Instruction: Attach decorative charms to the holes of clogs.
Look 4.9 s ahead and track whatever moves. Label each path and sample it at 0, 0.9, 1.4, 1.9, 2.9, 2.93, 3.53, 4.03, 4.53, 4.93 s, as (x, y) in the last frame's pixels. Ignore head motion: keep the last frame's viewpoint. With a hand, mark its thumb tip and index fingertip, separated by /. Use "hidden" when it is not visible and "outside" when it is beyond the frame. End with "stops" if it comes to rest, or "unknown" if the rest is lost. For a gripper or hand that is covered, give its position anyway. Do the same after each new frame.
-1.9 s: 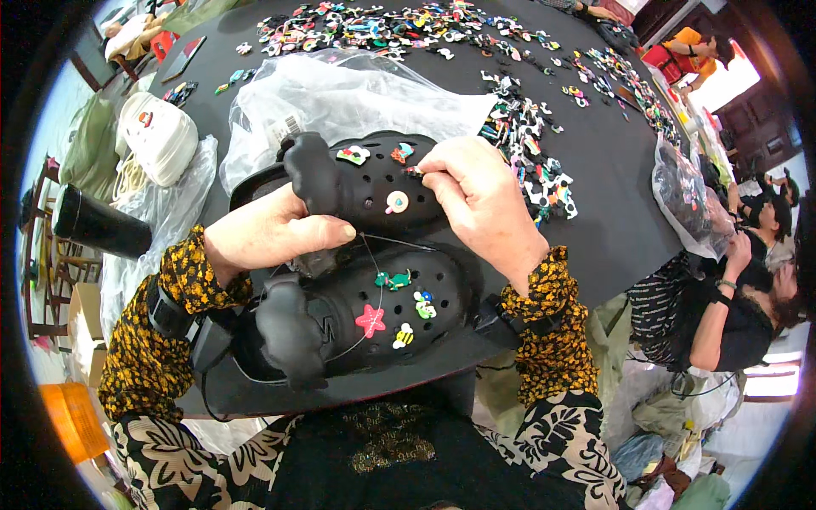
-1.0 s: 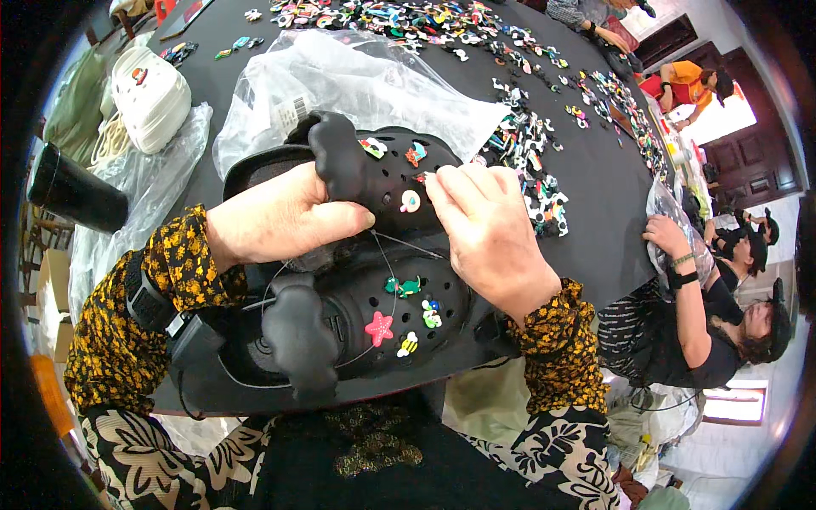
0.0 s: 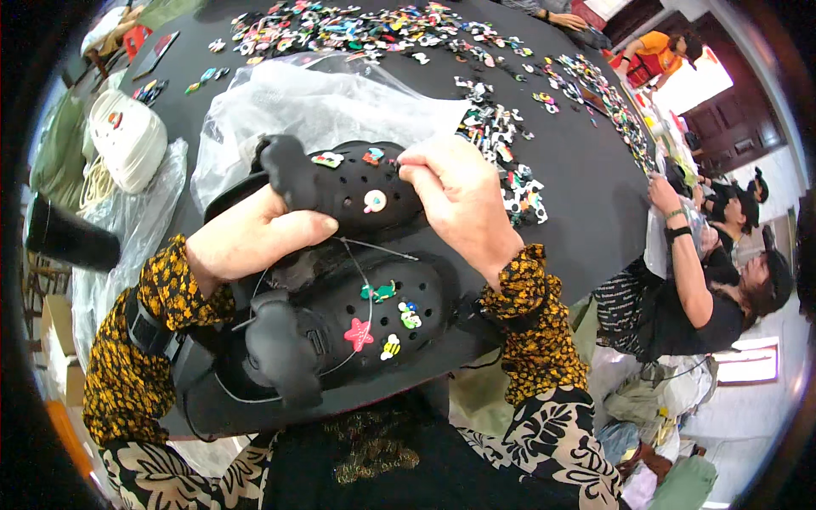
small pink and white charm: hidden (466, 194) (466, 194) (473, 199) (449, 218) (449, 218) (407, 180) (389, 164) (393, 165) (396, 163)
left hand: (329, 229)/(350, 207) (312, 215)/(331, 201) (310, 216)/(331, 199) (311, 215)/(333, 199) (315, 213)/(328, 205) (316, 214)/(328, 208) (324, 218)/(338, 210) stops
right hand: (409, 176)/(408, 163) (482, 167)/(480, 165) (469, 200)/(476, 198) (478, 197)/(472, 187) (452, 221)/(455, 215) (453, 221)/(457, 215) (422, 181)/(418, 180) (405, 170)/(398, 156) (409, 167)/(407, 160) (408, 170)/(406, 161)

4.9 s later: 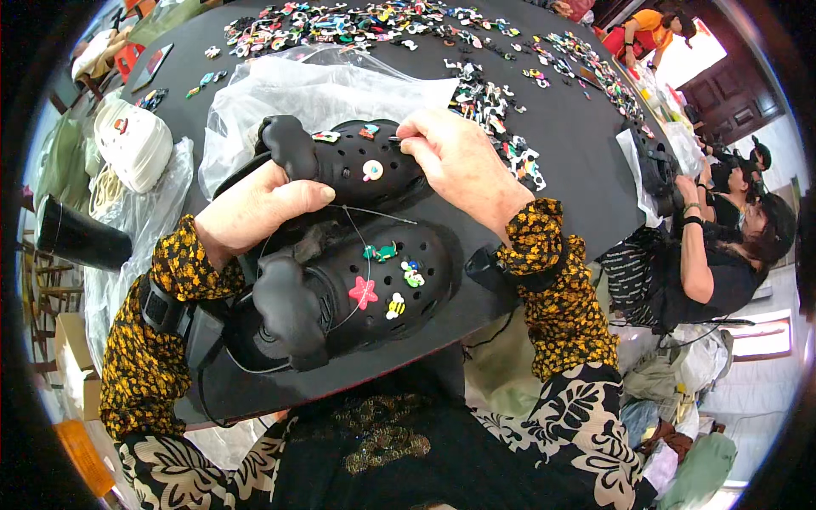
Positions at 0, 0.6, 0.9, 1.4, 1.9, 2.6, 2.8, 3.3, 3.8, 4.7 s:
small pink and white charm: (395, 138) (395, 138) (387, 143) (386, 146) (383, 151) (379, 166) (377, 166) (382, 142) stops
left hand: (329, 193)/(349, 186) (327, 189)/(351, 178) (326, 195)/(346, 187) (331, 201)/(352, 185) (330, 201)/(353, 182) (336, 215)/(358, 188) (333, 212)/(354, 188) (327, 187)/(347, 183) (328, 188)/(343, 191) (327, 196)/(346, 189)
right hand: (408, 143)/(405, 135) (408, 144)/(408, 138) (400, 149)/(396, 140) (403, 157)/(395, 146) (415, 173)/(390, 150) (415, 191)/(383, 169) (410, 191)/(378, 171) (403, 155)/(391, 145) (402, 146)/(398, 141) (402, 159)/(392, 144)

